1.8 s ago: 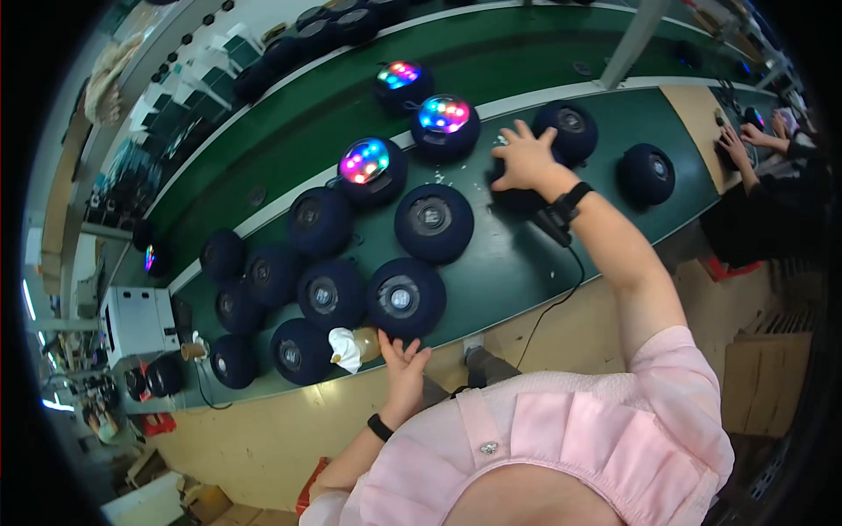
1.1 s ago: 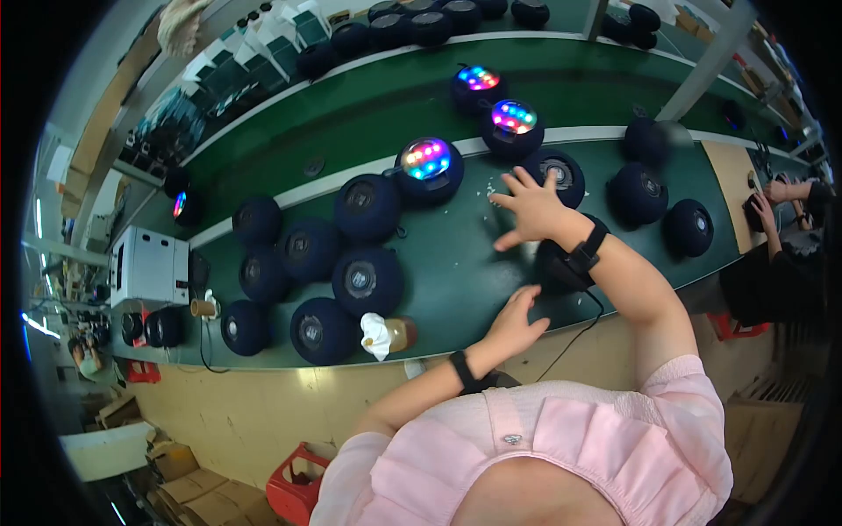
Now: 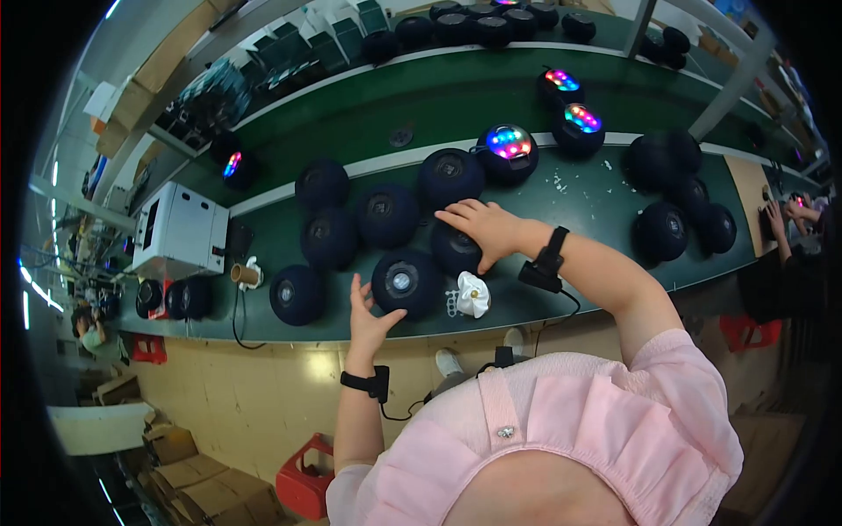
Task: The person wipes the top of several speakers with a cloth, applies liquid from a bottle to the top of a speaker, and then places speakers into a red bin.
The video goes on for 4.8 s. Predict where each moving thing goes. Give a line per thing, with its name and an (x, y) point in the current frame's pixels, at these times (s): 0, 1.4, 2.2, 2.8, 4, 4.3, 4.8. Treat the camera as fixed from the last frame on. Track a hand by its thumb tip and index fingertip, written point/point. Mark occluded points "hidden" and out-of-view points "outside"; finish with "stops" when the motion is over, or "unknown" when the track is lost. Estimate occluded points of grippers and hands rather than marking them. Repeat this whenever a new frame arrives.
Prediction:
navy round speaker: (458, 246) (615, 187) stops
navy round speaker: (405, 283) (548, 213) stops
navy round speaker with LED panel: (560, 89) (560, 89) (560, 89) (586, 99) (271, 203) (238, 229) (279, 215)
squeeze bottle wrapped with tissue: (471, 295) (543, 262) (617, 251) (625, 241) (627, 239) (589, 260) (572, 268)
left hand: (404, 313)/(357, 275) (344, 266)/(349, 240) (584, 81)/(564, 85) (584, 82)/(573, 91) (236, 209)/(254, 200) (214, 234)/(221, 233) (257, 213)/(257, 218)
right hand: (486, 270)/(441, 214) (522, 279)/(544, 261) (595, 259)/(619, 243) (613, 242)/(629, 233) (606, 243)/(620, 238) (567, 260)/(585, 256) (547, 271)/(568, 264)

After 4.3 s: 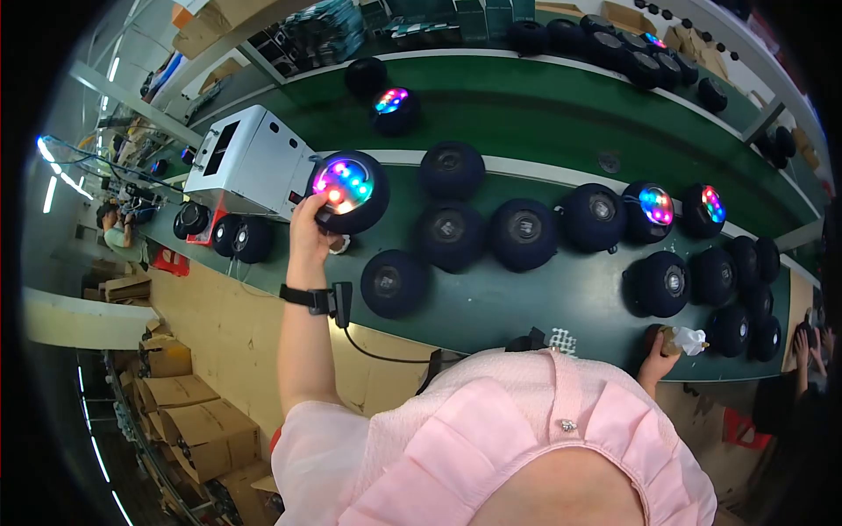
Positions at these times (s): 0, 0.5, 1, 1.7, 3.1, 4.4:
navy round speaker: (592, 217) (592, 217) (592, 217) (596, 218) (517, 192) (583, 189)
navy round speaker with LED panel: (347, 192) (385, 182) (392, 184) (392, 174) stops
navy round speaker with LED panel: (395, 110) (395, 110) (395, 110) (395, 110) (467, 105) (450, 171)
squeeze bottle wrapped with tissue: (680, 341) (665, 343) stops
left hand: (322, 194)/(330, 193) (368, 176)/(359, 178) (394, 214)/(394, 185) (444, 190)/(446, 171) (459, 97)/(450, 96) (578, 222)/(596, 201)
right hand: (662, 333)/(674, 333) (644, 337)/(660, 336) (642, 336)/(661, 337) (608, 232)/(631, 227) (623, 222)/(661, 195) (680, 178)/(707, 186)

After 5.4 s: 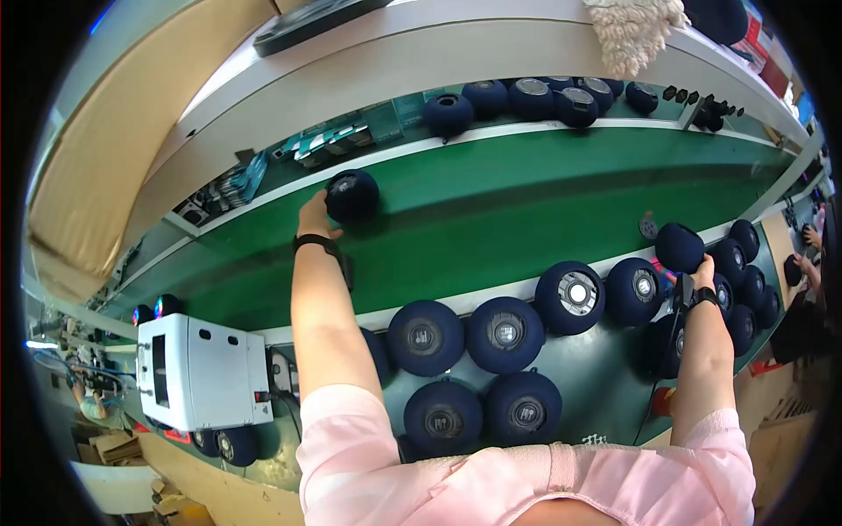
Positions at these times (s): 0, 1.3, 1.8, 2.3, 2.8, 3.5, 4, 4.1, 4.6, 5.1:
navy round speaker with LED panel: (679, 247) (669, 265) stops
navy round speaker with LED panel: (374, 358) (374, 358) (374, 358) (374, 358) (374, 358) (374, 358) (374, 358) (374, 358) (355, 358) (380, 371)
navy round speaker with LED panel: (351, 196) (469, 265) (466, 371) (550, 361) (614, 406) (608, 395) (603, 396) (607, 387) (553, 326) (299, 336)
cardboard tube with white cloth: hidden hidden (326, 452) (326, 452) (326, 452) (326, 452) (327, 447) (328, 446) (304, 454) (304, 454)
left hand: (322, 189)/(322, 200) (456, 315)/(440, 279) (474, 460)/(424, 405) (553, 453)/(510, 383) (626, 458)/(591, 406) (456, 486)/(434, 469) (318, 429)/(282, 417) (327, 432)/(295, 418) (339, 372)/(320, 348) (320, 442)/(298, 425)
right hand: (699, 250)/(688, 253) (548, 303)/(548, 243) (510, 417)/(507, 355) (657, 378)/(609, 344) (709, 398)/(664, 386) (624, 422)/(653, 365) (605, 430)/(644, 369) (608, 415)/(648, 355) (602, 353)/(576, 298) (288, 348)/(304, 300)

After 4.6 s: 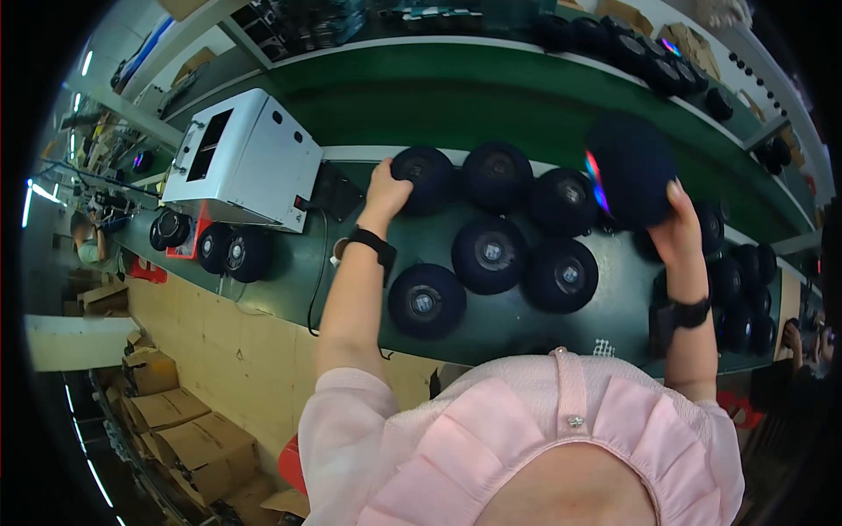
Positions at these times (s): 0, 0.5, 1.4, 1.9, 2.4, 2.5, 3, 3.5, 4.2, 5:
navy round speaker with LED panel: (421, 180) (437, 201) stops
navy round speaker with LED panel: (631, 168) (375, 144) (373, 172) stops
cardboard tube with white cloth: (342, 250) (342, 250) (321, 185) (360, 149) (366, 148) (367, 148) (401, 157) (446, 181) (535, 159) (670, 185)
left hand: (404, 184)/(390, 161) (367, 236)/(351, 211) (327, 190)/(305, 173) (360, 152)/(350, 127) (364, 152)/(355, 127) (364, 154)/(354, 129) (401, 165)/(385, 132) (440, 192)/(433, 159) (521, 166)/(524, 136) (649, 184)/(653, 156)
right hand: (672, 184)/(651, 156) (365, 145)/(392, 114) (604, 248)/(594, 224) unknown

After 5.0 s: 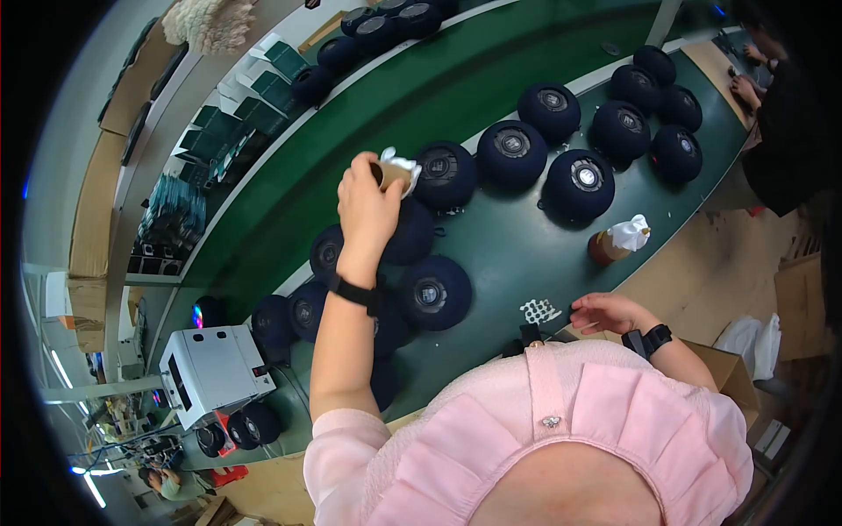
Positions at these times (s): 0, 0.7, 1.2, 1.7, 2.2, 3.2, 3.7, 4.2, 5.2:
cardboard tube with white cloth: (396, 174) (470, 99) (558, 86) (506, 110) (505, 130) (300, 419) (288, 403) stops
navy round speaker: (259, 422) (259, 422) (259, 422) (259, 422) (259, 422) (259, 422) (259, 422) (258, 430) (537, 241)
navy round speaker: (242, 430) (242, 430) (242, 430) (242, 430) (242, 430) (242, 430) (242, 430) (244, 436) (500, 318)
left hand: (397, 181)/(375, 158) (482, 100)/(458, 74) (564, 91)/(551, 66) (516, 106)/(496, 83) (516, 140)/(497, 118) (298, 424)/(289, 433) (247, 454)/(245, 454) (240, 445)/(236, 446) (480, 353)/(473, 340)
right hand: (584, 299)/(575, 307) (658, 286)/(653, 294) (666, 315)/(663, 319) (664, 294)/(659, 297) (666, 272)/(661, 277) (445, 409)/(417, 391) (252, 425)/(263, 419) (248, 436)/(257, 411) (547, 243)/(551, 237)

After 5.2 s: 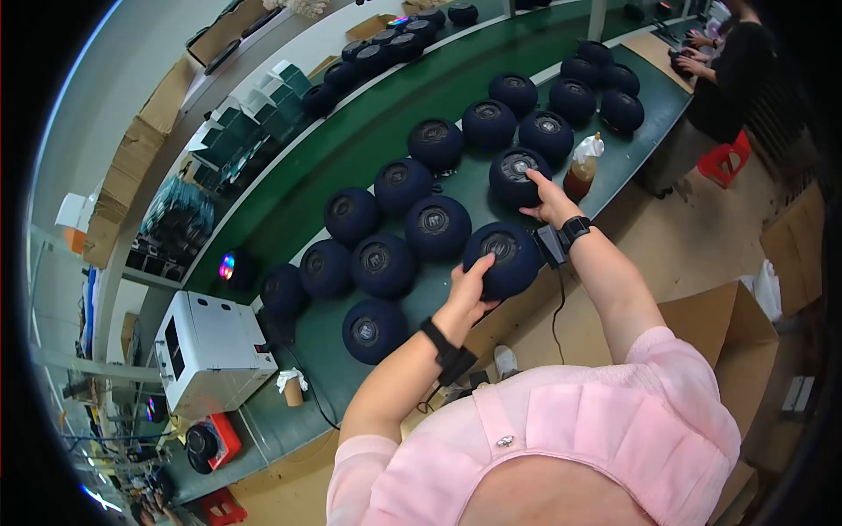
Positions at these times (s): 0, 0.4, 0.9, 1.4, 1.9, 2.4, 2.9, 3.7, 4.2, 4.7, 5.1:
navy round speaker: (501, 259) (505, 230) hidden hidden hidden hidden (495, 223) stops
navy round speaker: (197, 459) (197, 459) (197, 459) (195, 461) (193, 457) (200, 483) (215, 490) (459, 328) (453, 279) (458, 271) (454, 260)
navy round speaker: (201, 444) (201, 444) (201, 444) (201, 444) (193, 444) (199, 433) (233, 449) (583, 260) (564, 207) (554, 195) (551, 191)
left hand: (489, 256)/(480, 260) (480, 258)/(467, 252) (203, 467)/(209, 470) (195, 468)/(207, 469) (193, 463)/(197, 459) (204, 494)/(207, 483) (214, 505)/(216, 490) (444, 324)/(437, 318) (427, 284)/(414, 284) (438, 281)/(418, 285) (298, 210)/(288, 211)
right hand: (527, 170)/(531, 176) (559, 212)/(557, 213) (265, 410)/(259, 402) (192, 437)/(203, 438) (197, 468)/(182, 450) (197, 443)/(186, 422) (216, 453)/(216, 423) (607, 257)/(594, 250) (581, 195)/(577, 196) (585, 175)/(565, 182) (588, 180)/(582, 190)

